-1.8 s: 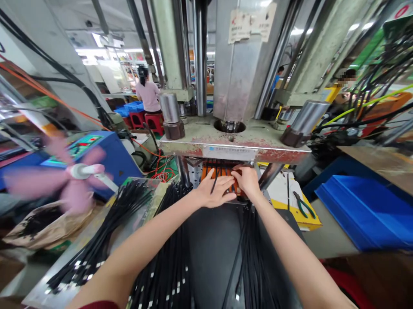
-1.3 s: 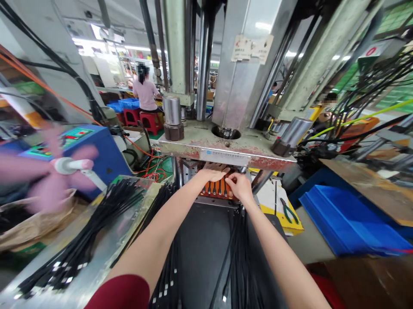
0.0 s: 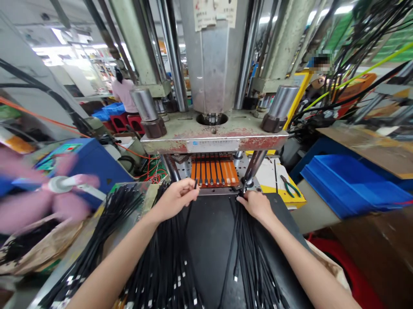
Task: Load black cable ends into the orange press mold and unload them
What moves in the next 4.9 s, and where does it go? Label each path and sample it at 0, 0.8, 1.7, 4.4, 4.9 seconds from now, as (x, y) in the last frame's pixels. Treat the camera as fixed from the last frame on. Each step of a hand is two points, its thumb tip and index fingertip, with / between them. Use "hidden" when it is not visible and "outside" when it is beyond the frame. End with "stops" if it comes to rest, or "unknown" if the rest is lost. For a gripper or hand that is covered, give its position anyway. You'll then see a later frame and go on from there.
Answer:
black flat cable: (188, 215) (230, 199) (241, 166) (230, 162) (230, 162)
black flat cable: (244, 215) (235, 200) (252, 167) (235, 162) (235, 162)
left hand: (200, 191)/(196, 194) (246, 170)/(241, 182) (254, 152)/(251, 152) outside outside
right hand: (241, 195)/(246, 200) (228, 205)/(227, 209) (230, 180)/(230, 183) unknown

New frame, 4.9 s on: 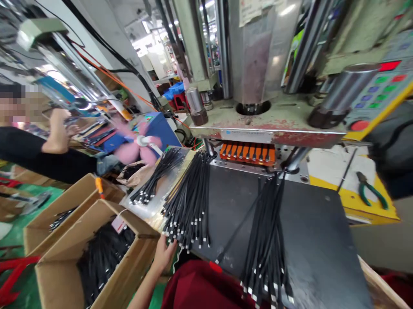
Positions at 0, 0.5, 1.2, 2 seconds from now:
left hand: (178, 238)/(175, 234) (181, 283)/(189, 271) (231, 282)/(248, 256) (197, 158)/(196, 161)

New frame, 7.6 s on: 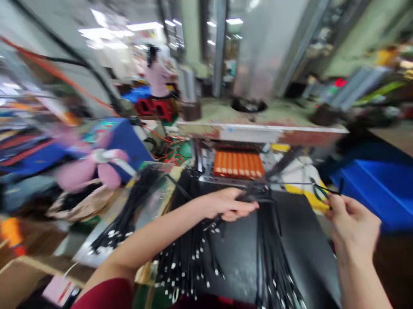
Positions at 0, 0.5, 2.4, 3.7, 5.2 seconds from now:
bunch of black cables: (236, 199) (156, 183) hidden hidden hidden
black flat cable: hidden hidden hidden (225, 218) (235, 165)
black flat cable: hidden hidden hidden (253, 220) (240, 166)
left hand: (256, 211)/(255, 210) (156, 192)/(162, 182) unknown

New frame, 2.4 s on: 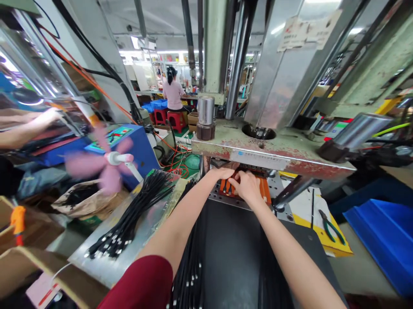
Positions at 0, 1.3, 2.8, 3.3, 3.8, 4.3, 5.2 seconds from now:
black flat cable: hidden (234, 247) (242, 187) (240, 181) stops
black flat cable: hidden (262, 254) (247, 188) (244, 183) stops
black flat cable: hidden hidden hidden hidden hidden (271, 219) (260, 185)
black flat cable: hidden hidden hidden hidden (273, 225) (280, 221) (264, 188)
right hand: (234, 180)/(238, 181) (249, 217)/(245, 221) (247, 178)/(244, 179) (269, 203)/(272, 205) (269, 228)/(268, 220) (255, 221)/(254, 233) (254, 185)/(253, 186)

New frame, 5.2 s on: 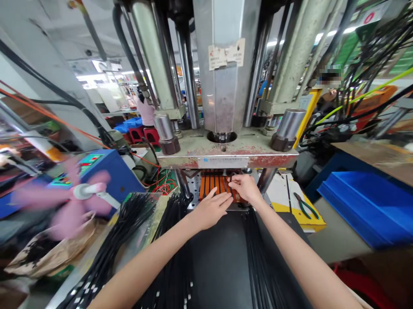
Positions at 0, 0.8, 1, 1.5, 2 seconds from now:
right hand: (229, 184)/(228, 185) (230, 184)/(232, 184) (237, 184)/(239, 184) (254, 223)/(257, 229) (258, 216)/(258, 219)

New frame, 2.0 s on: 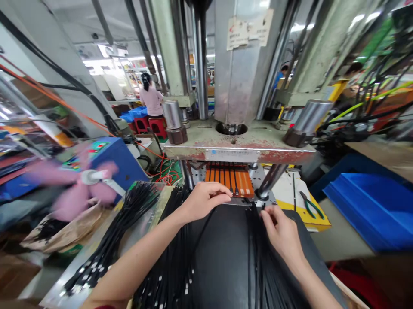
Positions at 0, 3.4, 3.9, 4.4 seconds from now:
black flat cable: (205, 227) (251, 175) stops
black flat cable: (265, 225) (257, 176) stops

